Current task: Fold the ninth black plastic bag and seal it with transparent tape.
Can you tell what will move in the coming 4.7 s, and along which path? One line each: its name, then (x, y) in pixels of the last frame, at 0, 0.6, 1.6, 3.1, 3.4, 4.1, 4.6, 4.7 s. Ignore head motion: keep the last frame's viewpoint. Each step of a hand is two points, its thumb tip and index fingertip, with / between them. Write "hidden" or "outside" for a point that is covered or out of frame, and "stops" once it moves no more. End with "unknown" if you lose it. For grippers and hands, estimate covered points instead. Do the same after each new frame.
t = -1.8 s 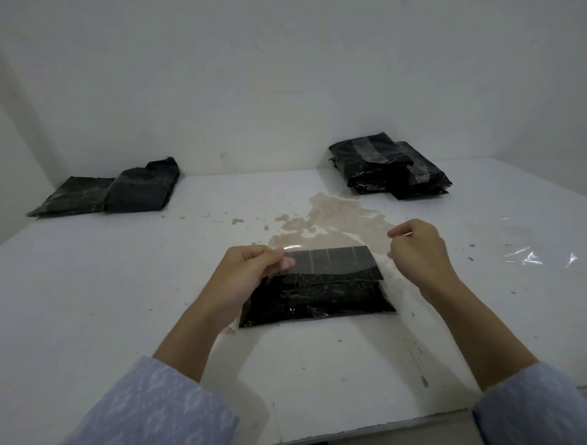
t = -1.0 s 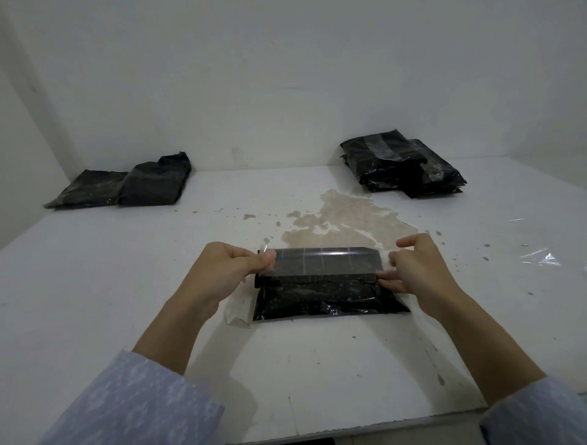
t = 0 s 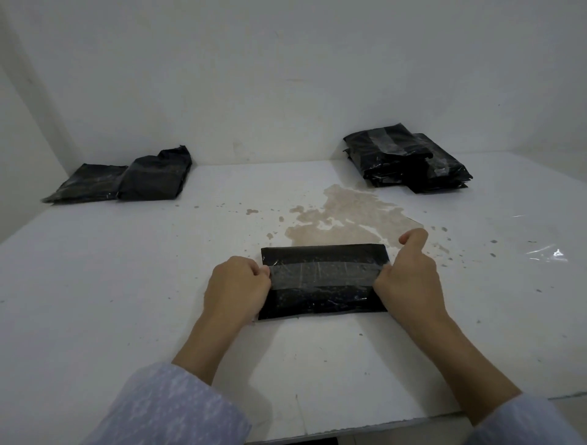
black plastic bag: (325, 281) (328, 280) (324, 280) (324, 280) (309, 260) (303, 215) (394, 134) (393, 139)
strip of transparent tape: (325, 274) (325, 275) (322, 274) (317, 274) (292, 250) (281, 191) (370, 122) (367, 128)
left hand: (261, 262)/(262, 289) (249, 259)/(245, 256) (318, 296)/(301, 248) (258, 260)/(256, 269) (238, 237)/(242, 237) (213, 186)/(241, 191) (309, 213)/(312, 197) (309, 212)/(313, 196)
right hand: (390, 271)/(398, 244) (412, 261)/(423, 256) (321, 290)/(355, 251) (386, 278)/(362, 262) (318, 336)/(319, 245) (312, 218)/(290, 204) (388, 146)/(374, 127) (387, 150)/(375, 128)

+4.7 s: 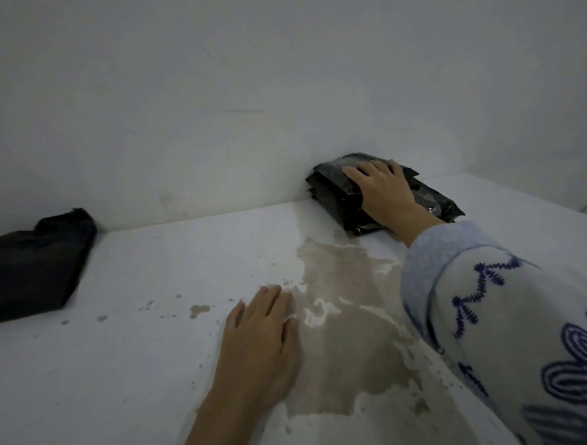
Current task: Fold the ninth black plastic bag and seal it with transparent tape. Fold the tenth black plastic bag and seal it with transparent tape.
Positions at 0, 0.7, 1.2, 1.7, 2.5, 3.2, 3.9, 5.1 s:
black plastic bag: (41, 268) (41, 268) (38, 270) (48, 240) outside outside outside outside
strip of transparent tape: (341, 167) (360, 177) stops
left hand: (290, 303)/(290, 271) (169, 290)/(175, 279) (10, 245)/outside outside (42, 398)/(96, 396) (104, 360)/(153, 373) (96, 379)/(126, 389) (74, 378)/(85, 397)
right hand: (366, 190)/(348, 164) (231, 247)/(214, 247) (101, 317)/(123, 297) (104, 317)/(123, 300) (190, 360)/(167, 374) (235, 297)/(245, 330) (230, 335)/(222, 350) (241, 347)/(235, 347)

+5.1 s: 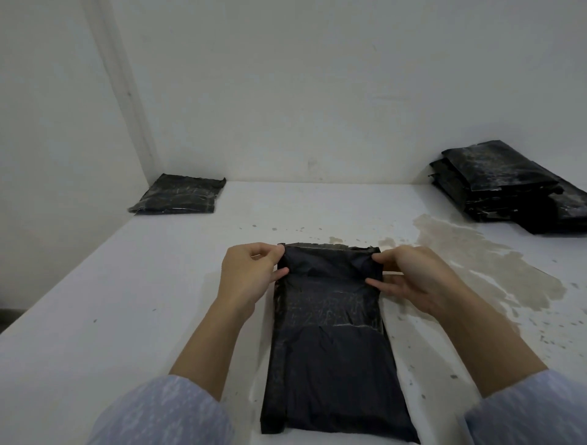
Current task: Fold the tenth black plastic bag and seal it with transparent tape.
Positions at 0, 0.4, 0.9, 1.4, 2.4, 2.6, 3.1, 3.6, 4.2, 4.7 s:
black plastic bag: (334, 338) (330, 336) (328, 331) (331, 333) (333, 334) (334, 335) (339, 340) (348, 342) (336, 330) (341, 347)
left hand: (280, 244)/(286, 256) (277, 240)/(278, 251) (273, 242)/(278, 255) (274, 239)/(278, 256) (279, 243)/(284, 247) (279, 243)/(283, 250) (282, 243)/(287, 252) (286, 248)/(289, 256) (280, 256)/(285, 262) (281, 303)/(275, 300)
right hand: (373, 262)/(368, 260) (369, 262)/(366, 261) (363, 257)/(359, 254) (364, 247)/(361, 261) (365, 240)/(360, 250) (364, 241)/(359, 249) (368, 240)/(365, 244) (374, 248)/(375, 248) (374, 259)/(367, 261) (376, 296)/(371, 295)

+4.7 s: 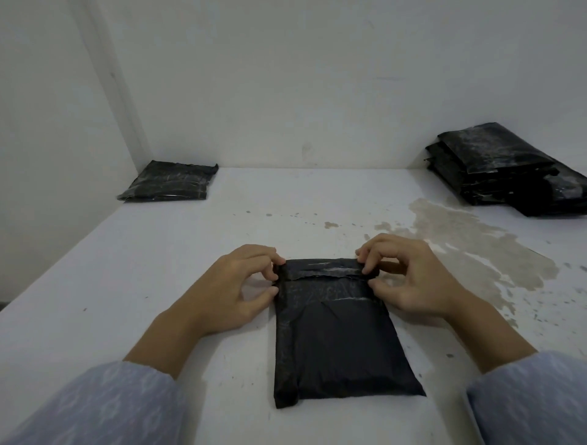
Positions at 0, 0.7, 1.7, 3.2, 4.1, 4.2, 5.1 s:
black plastic bag: (338, 330) (338, 328) (338, 327) (578, 356) outside stops
left hand: (277, 288)/(270, 285) (299, 280)/(305, 268) (300, 281)/(292, 274) outside outside outside outside
right hand: (373, 279)/(368, 278) (380, 283)/(353, 262) (381, 287)/(367, 268) outside outside outside outside

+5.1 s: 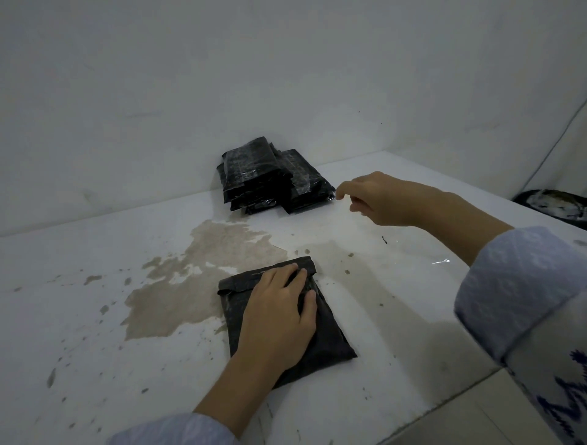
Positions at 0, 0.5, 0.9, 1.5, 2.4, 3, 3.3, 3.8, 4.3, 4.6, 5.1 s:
black plastic bag: (284, 321) (214, 365) outside (159, 412) (154, 410) (156, 407) (145, 410) (154, 409) (151, 411) (115, 388) (125, 387)
strip of transparent tape: (369, 225) (258, 196) (127, 269) (180, 325) (163, 329) (168, 333) (159, 340) (162, 342) (150, 343) (113, 325) (119, 322)
left hand: (313, 287)/(306, 260) (259, 311)/(246, 268) (113, 310)/(169, 305) (138, 313)/(156, 317) (127, 316)/(133, 335) (134, 326)/(126, 355) (127, 328)/(128, 356) (115, 334)/(117, 342) (117, 325)/(126, 336) (87, 289)/(123, 303) (82, 304)/(103, 307)
right hand: (353, 201)/(337, 196) (264, 153)/(244, 135) (161, 185)/(142, 165) (237, 275)/(228, 244) (230, 293)/(239, 265) (230, 301)/(242, 268) (229, 307)/(236, 273) (235, 317)/(249, 298) (194, 316)/(221, 324) (152, 283)/(193, 283) (175, 279)/(195, 288)

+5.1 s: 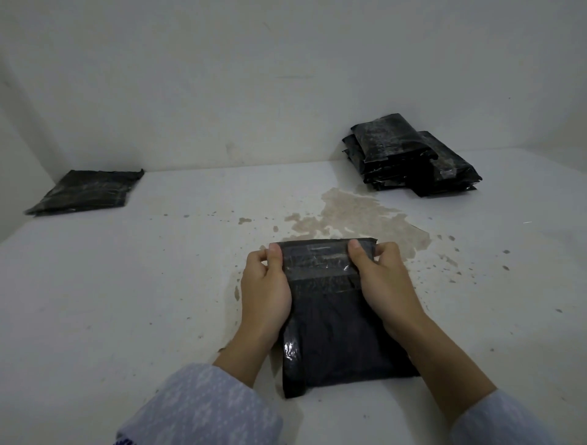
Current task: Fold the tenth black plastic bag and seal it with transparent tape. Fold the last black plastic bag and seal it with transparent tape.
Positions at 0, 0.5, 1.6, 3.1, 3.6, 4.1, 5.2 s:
black plastic bag: (338, 317) (334, 314) (289, 246) (378, 121) stops
black plastic bag: (88, 191) (88, 191) (88, 191) (88, 191) (88, 191) (108, 190) (246, 288)
strip of transparent tape: (321, 261) (320, 258) (263, 212) (364, 109) stops
left hand: (272, 238)/(278, 246) (272, 237)/(288, 249) (241, 217)/(251, 228) (237, 213)/(240, 202) (54, 206)/(58, 202) (88, 179)/(53, 185) (179, 223)/(192, 249)
right hand: (354, 235)/(362, 247) (358, 237)/(357, 245) (325, 253)/(301, 242) (287, 180)/(286, 165) (138, 220)/(146, 210) (125, 218)/(145, 205) (253, 225)/(251, 228)

